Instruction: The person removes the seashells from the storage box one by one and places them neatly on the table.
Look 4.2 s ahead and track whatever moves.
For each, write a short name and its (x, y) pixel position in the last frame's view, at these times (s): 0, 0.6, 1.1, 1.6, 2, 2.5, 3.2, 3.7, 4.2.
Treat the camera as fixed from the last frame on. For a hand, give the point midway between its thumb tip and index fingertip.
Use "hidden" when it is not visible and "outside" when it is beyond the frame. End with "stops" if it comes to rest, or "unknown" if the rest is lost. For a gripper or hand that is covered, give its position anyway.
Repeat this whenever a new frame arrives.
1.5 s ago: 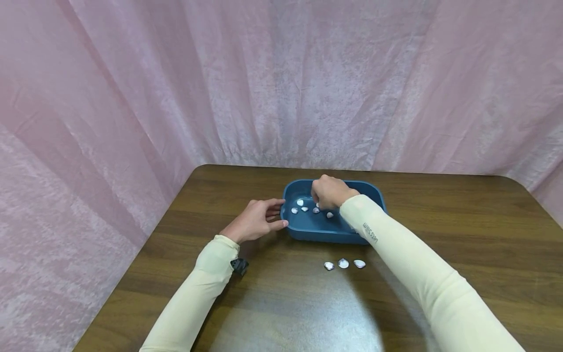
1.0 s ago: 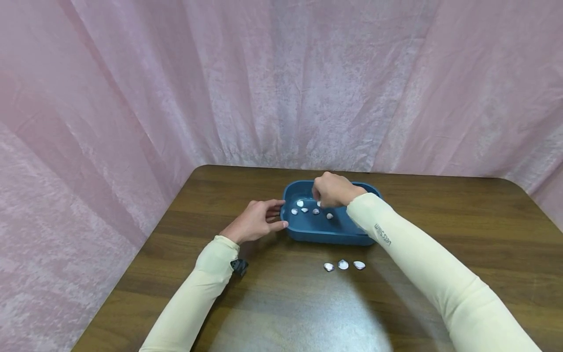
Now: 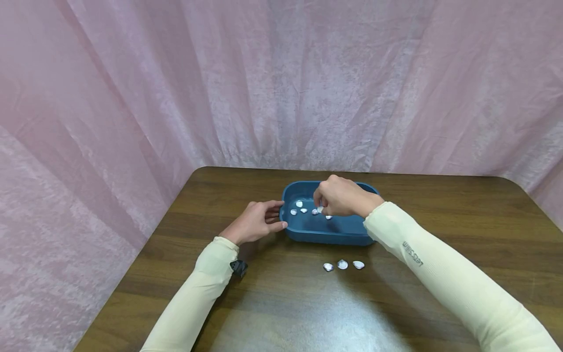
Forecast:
white seashell: (320, 209) (323, 214) (319, 223) (316, 238) (315, 247) (313, 259) stops
right hand: (316, 210) (319, 216) (315, 224) (313, 240) (312, 248) (310, 260) stops

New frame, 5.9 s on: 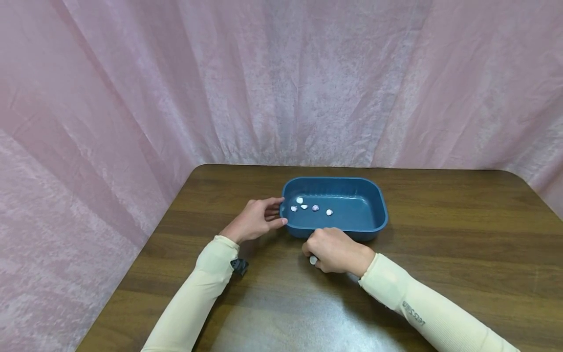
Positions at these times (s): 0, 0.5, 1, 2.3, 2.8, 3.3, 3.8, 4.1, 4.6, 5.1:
right hand: (311, 260) (311, 259) (311, 250) (318, 212) (322, 212) (325, 210) (328, 212) (326, 212) (326, 209) (324, 207)

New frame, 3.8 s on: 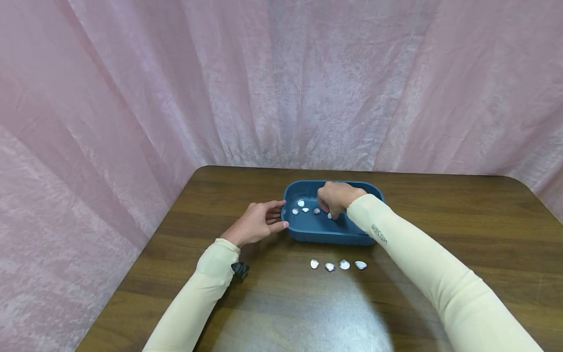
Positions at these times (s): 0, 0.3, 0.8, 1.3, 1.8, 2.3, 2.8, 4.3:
small white seashell: (330, 216) (329, 216) (329, 212) (328, 210) (325, 215) (325, 218) (323, 220) (309, 247)
right hand: (329, 215) (328, 215) (328, 213) (326, 210) (324, 216) (322, 219) (321, 222) (308, 249)

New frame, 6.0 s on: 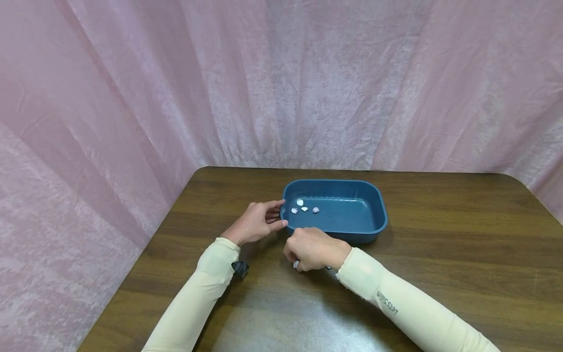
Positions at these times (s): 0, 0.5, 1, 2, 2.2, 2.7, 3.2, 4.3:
right hand: (294, 266) (295, 266) (294, 264) (295, 259) (299, 254) (309, 226) (308, 209) (312, 211)

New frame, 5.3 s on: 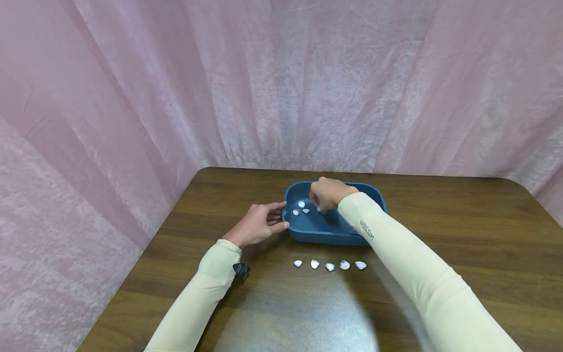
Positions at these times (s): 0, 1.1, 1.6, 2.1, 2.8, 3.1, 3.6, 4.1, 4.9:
purple seashell: (318, 209) (321, 218) (327, 219) (335, 225) (346, 234) (349, 239) (356, 254) (361, 270) (364, 278)
right hand: (316, 211) (317, 218) (324, 221) (331, 226) (343, 236) (346, 241) (354, 256) (358, 270) (361, 278)

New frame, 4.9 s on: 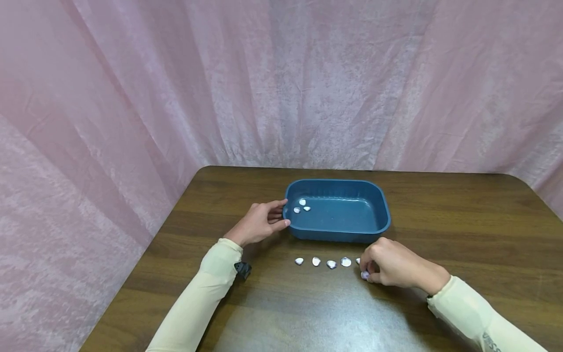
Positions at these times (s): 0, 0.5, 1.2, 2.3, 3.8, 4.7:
right hand: (362, 275) (362, 277) (362, 272) (319, 215) (300, 202) (303, 204)

